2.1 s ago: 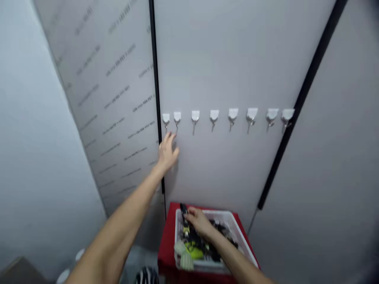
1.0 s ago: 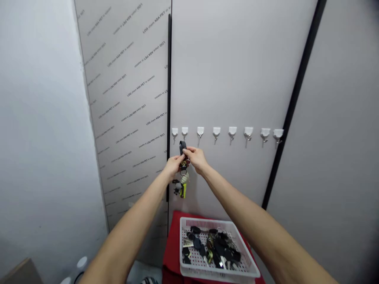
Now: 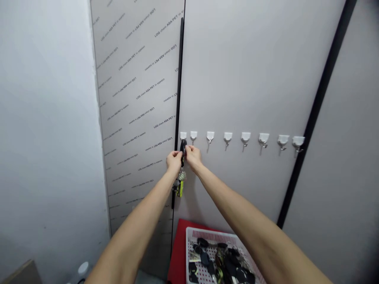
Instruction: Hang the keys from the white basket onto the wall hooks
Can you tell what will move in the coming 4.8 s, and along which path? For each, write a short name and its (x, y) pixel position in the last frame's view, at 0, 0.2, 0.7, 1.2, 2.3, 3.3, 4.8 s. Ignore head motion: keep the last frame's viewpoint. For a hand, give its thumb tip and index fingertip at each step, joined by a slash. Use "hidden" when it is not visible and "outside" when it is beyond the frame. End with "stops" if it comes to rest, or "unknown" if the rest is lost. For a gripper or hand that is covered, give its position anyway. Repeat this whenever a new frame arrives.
keys on a silver clip: hidden hidden hidden hidden (208, 252) (194, 166) (192, 157)
left hand: (182, 152)/(182, 154) (179, 149)/(180, 150) (180, 155)/(180, 156) (192, 222)/(193, 218) (210, 259)/(210, 246) (201, 158)/(197, 157) (198, 168)/(198, 165)
right hand: (185, 146)/(181, 150) (185, 142)/(181, 146) (186, 149)/(182, 153) (200, 222)/(197, 224) (215, 247)/(214, 250) (200, 158)/(200, 162) (200, 160)/(200, 157)

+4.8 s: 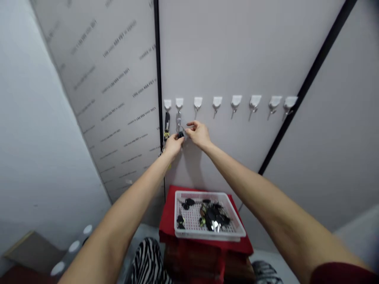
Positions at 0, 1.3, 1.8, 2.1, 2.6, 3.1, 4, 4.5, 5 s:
keys with round yellow-black charm: hidden (208, 211) (205, 211) (202, 198) (194, 149) (194, 127) stops
car key fob with leather strap: hidden hidden hidden (210, 220) (210, 220) (210, 220) (211, 221) (206, 215) (201, 204)
left hand: (184, 139)/(184, 136) (206, 217)/(207, 211) (204, 202)/(205, 203) (198, 188)/(199, 189) (195, 139)/(196, 141) (194, 115)/(194, 117) (204, 219)/(206, 212) (198, 217)/(203, 209) (201, 195)/(198, 191)
right hand: (186, 130)/(186, 127) (214, 219)/(214, 215) (211, 210)/(206, 206) (208, 191)/(205, 194) (200, 134)/(198, 137) (201, 110)/(197, 110) (215, 215)/(212, 212) (207, 216)/(204, 210) (206, 198)/(204, 196)

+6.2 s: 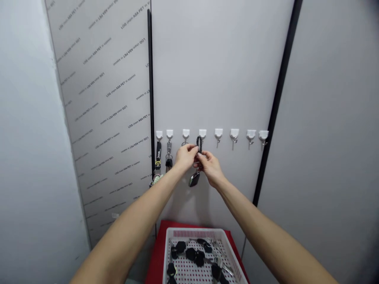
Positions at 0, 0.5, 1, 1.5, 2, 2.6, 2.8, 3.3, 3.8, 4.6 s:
fanned bunch of black-headed keys: (219, 273) (219, 273) (219, 273) (219, 273) (219, 273) (219, 273) (217, 270) (213, 221) (223, 151) (218, 152)
bunch of large black keys: (195, 256) (195, 256) (195, 256) (197, 253) (193, 245) (193, 274) stops
left hand: (197, 148)/(198, 149) (203, 160)/(202, 156) (190, 241)/(192, 235) (198, 260)/(199, 255) (196, 239)/(196, 240) (193, 260)/(195, 259) (193, 263)/(196, 262) (211, 224)/(212, 217) (217, 150)/(217, 148) (203, 205)/(206, 201)
right hand: (197, 153)/(197, 154) (202, 156)/(202, 158) (212, 245)/(208, 242) (208, 250)/(204, 246) (213, 243)/(206, 238) (213, 246)/(206, 243) (220, 261)/(211, 261) (213, 214)/(212, 215) (225, 142)/(222, 143) (220, 192)/(214, 187)

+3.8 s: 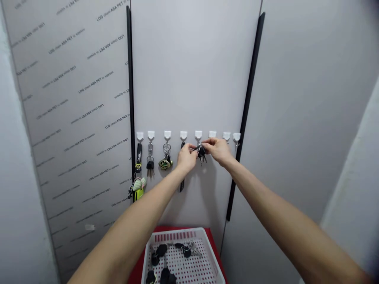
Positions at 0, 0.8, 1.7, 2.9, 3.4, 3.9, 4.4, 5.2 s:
small bunch of black and silver keys: (186, 250) (186, 250) (184, 250) (216, 152) (211, 156) stops
black keys with oval fob: (158, 254) (158, 254) (158, 254) (158, 254) (158, 254) (158, 251) (165, 249) (225, 159)
left hand: (196, 152)/(196, 149) (183, 206)/(186, 202) (179, 252)/(181, 253) (213, 153)/(215, 147) (200, 181)/(202, 176) (153, 251)/(157, 245) (163, 254)/(165, 248) (222, 169)/(222, 158)
right hand: (203, 144)/(201, 145) (199, 192)/(194, 187) (188, 256)/(185, 255) (218, 141)/(217, 144) (221, 154)/(218, 152) (167, 254)/(161, 247) (169, 246)/(166, 250) (226, 152)/(223, 155)

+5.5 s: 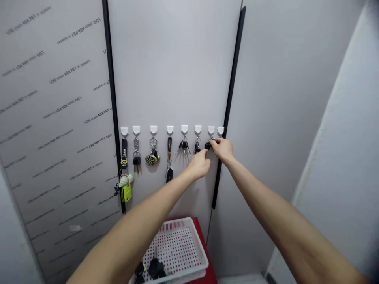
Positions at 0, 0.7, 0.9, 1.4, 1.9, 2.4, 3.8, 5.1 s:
keys on a silver clip: (137, 156) (137, 156) (137, 156) (137, 156) (137, 156) (137, 156) (137, 156) (132, 150)
bunch of large black keys: (156, 269) (156, 267) (155, 263) (173, 234) (191, 213) (212, 180) (219, 148) (219, 148)
left hand: (208, 160)/(209, 151) (147, 280)/(155, 263) (148, 265)/(155, 258) (168, 232)/(171, 234) (187, 202)/(188, 205) (210, 169)/(212, 169) (162, 184)/(160, 168) (130, 159)/(121, 146)
right hand: (212, 142)/(210, 145) (166, 269)/(161, 262) (157, 275)/(161, 269) (177, 227)/(178, 225) (191, 209)/(189, 207) (214, 173)/(211, 177) (170, 199)/(163, 183) (152, 153)/(152, 152)

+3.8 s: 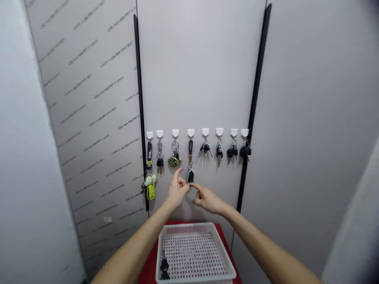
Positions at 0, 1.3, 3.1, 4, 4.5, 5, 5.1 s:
black lanyard keychain with neon yellow tag: (150, 173) (150, 172) hidden (163, 216) (167, 225) (170, 232) (170, 232)
keys on a silver clip: (160, 159) (157, 152) hidden (172, 176) (189, 227) (195, 237) (195, 237)
keys with round yellow-black charm: (174, 158) (172, 156) (179, 235) stops
car key fob with leather strap: (191, 162) (191, 162) (191, 162) (192, 159) (198, 150) (202, 150) (202, 150)
left hand: (186, 185)/(183, 169) (155, 160)/(147, 148) unknown
right hand: (195, 200)/(187, 184) (176, 155)/(175, 154) (186, 216)/(182, 217) (190, 151)/(189, 153) (193, 141)/(193, 143) unknown

